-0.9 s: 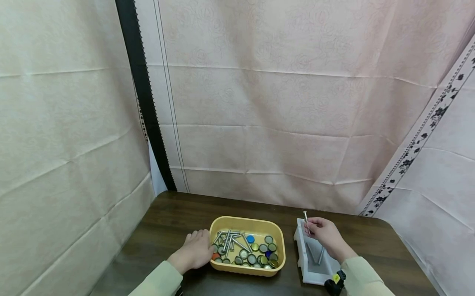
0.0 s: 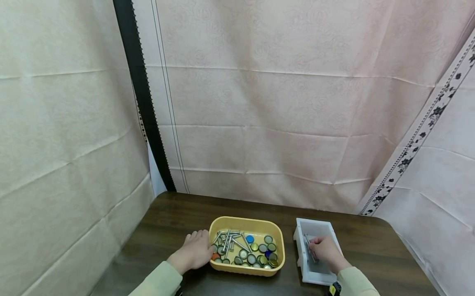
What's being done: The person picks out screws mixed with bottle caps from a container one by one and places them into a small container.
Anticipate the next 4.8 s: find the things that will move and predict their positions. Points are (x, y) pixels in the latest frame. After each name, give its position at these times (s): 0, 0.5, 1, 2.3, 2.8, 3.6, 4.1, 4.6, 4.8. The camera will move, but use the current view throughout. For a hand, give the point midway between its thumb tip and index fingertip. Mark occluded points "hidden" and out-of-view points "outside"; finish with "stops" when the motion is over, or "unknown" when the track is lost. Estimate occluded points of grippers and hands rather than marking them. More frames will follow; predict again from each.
right hand: (309, 248) (309, 251) (308, 251) (280, 224) (252, 239) (248, 246) (250, 245) (251, 241) (250, 237)

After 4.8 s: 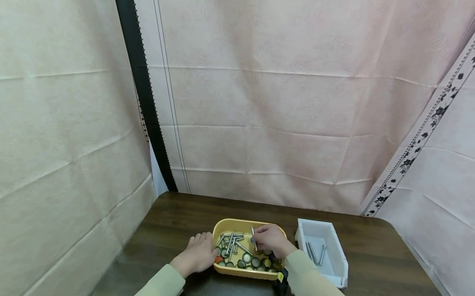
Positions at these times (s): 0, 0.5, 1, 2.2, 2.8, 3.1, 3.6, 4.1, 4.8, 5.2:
long silver screw: (254, 238) (264, 234) (276, 231) (310, 233) (311, 248) (309, 251) stops
right hand: (251, 237) (262, 232) (272, 228) (307, 231) (308, 247) (307, 248) (307, 247) (301, 228) (263, 232) (245, 240)

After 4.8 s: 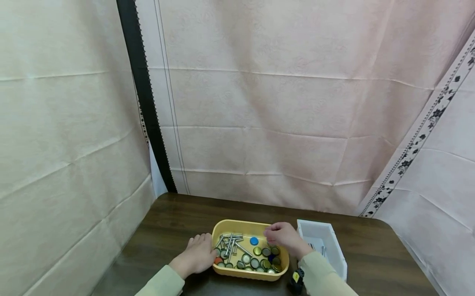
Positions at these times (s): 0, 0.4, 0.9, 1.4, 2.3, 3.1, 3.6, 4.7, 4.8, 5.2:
long silver screw: (243, 249) (243, 249) (243, 249) (242, 247) (256, 241) (282, 233) (296, 233) (311, 249) stops
right hand: (263, 232) (245, 240) (241, 247) (241, 248) (251, 238) (278, 228) (293, 228) (307, 246) stops

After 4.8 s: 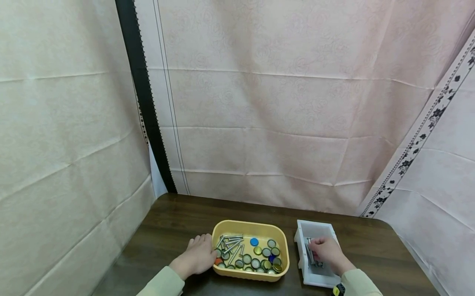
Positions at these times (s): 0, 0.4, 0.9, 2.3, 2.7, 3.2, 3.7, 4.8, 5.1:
silver screw: (242, 250) (242, 250) (242, 250) (242, 250) (242, 250) (241, 250) (241, 249) (260, 236) (269, 234)
right hand: (308, 247) (308, 249) (308, 244) (246, 243) (242, 248) (243, 250) (242, 249) (257, 235) (266, 233)

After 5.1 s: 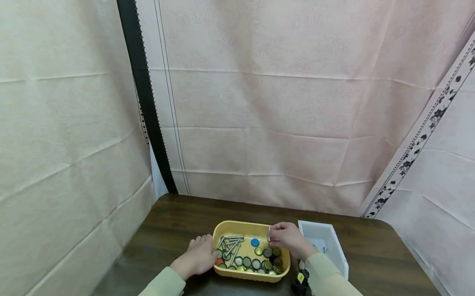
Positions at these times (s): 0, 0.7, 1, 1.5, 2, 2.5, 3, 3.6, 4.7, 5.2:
silver screw: (269, 234) (299, 233) (310, 235) (312, 243) (311, 250) (312, 255) stops
right hand: (267, 233) (296, 230) (307, 234) (310, 242) (311, 244) (309, 239) (295, 227) (254, 235) (240, 250) (238, 249)

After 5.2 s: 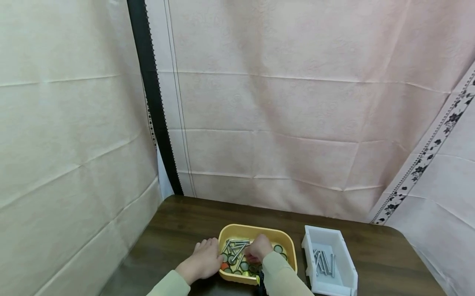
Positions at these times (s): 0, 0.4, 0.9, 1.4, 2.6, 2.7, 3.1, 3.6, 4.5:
long silver screw: (240, 260) (240, 260) (241, 260) (244, 257) (254, 253) (254, 253) (257, 251) (265, 246) (298, 239)
right hand: (243, 253) (243, 252) (242, 253) (244, 250) (252, 245) (252, 245) (255, 243) (263, 235) (292, 231)

